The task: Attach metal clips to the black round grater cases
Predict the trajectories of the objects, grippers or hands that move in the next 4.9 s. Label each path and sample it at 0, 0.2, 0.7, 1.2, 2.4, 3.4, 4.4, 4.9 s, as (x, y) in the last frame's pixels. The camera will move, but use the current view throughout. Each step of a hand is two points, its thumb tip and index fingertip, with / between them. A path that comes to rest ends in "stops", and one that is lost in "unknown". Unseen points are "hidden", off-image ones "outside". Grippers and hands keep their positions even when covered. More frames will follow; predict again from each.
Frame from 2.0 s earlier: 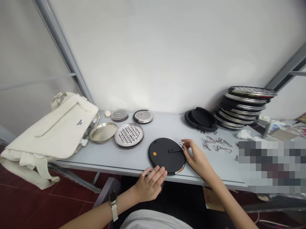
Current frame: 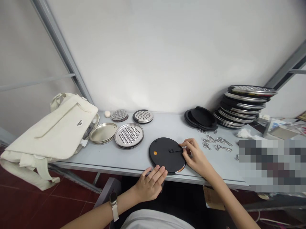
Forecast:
small metal clip: (183, 147) (183, 146) (184, 146) (185, 146) hidden (193, 152) (186, 150) (187, 153)
right hand: (184, 148)/(179, 147) (185, 149)/(179, 146) (185, 147)/(182, 145) (183, 145)/(189, 152) (187, 145)/(191, 153) (193, 140)/(196, 150) (187, 147)/(191, 155) (187, 148)/(192, 158)

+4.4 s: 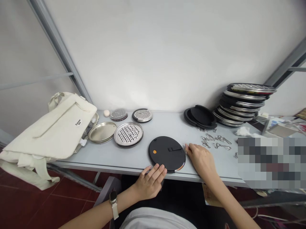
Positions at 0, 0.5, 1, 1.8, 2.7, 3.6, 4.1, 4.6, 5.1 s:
small metal clip: (185, 148) (187, 151) (187, 154) (189, 157) (182, 147) (182, 145) (182, 145) (183, 146) (187, 146)
right hand: (186, 146)/(190, 153) (187, 146)/(191, 156) (188, 155)/(187, 153) (189, 154)/(188, 157) (186, 145)/(181, 147) (184, 147)/(179, 145) (183, 148)/(177, 144) (184, 148)/(184, 146) (186, 145)/(185, 146)

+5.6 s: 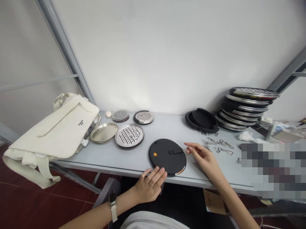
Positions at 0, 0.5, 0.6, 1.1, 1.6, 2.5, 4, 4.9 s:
small metal clip: (188, 149) (189, 153) (193, 155) (186, 149) (182, 149) stops
right hand: (189, 147)/(185, 144) (191, 146)/(191, 143) (191, 146)/(191, 142) (188, 148)/(185, 148) (184, 148)/(182, 150) (185, 152)/(180, 149) (186, 150)/(188, 155) (186, 151)/(184, 151)

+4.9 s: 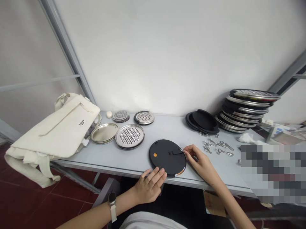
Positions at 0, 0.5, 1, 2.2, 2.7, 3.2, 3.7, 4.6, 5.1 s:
right hand: (186, 151)/(184, 152) (185, 152)/(179, 147) (184, 153)/(180, 148) (184, 153)/(181, 149) (184, 153)/(180, 149) (184, 153)/(179, 148) (184, 153)/(181, 149) stops

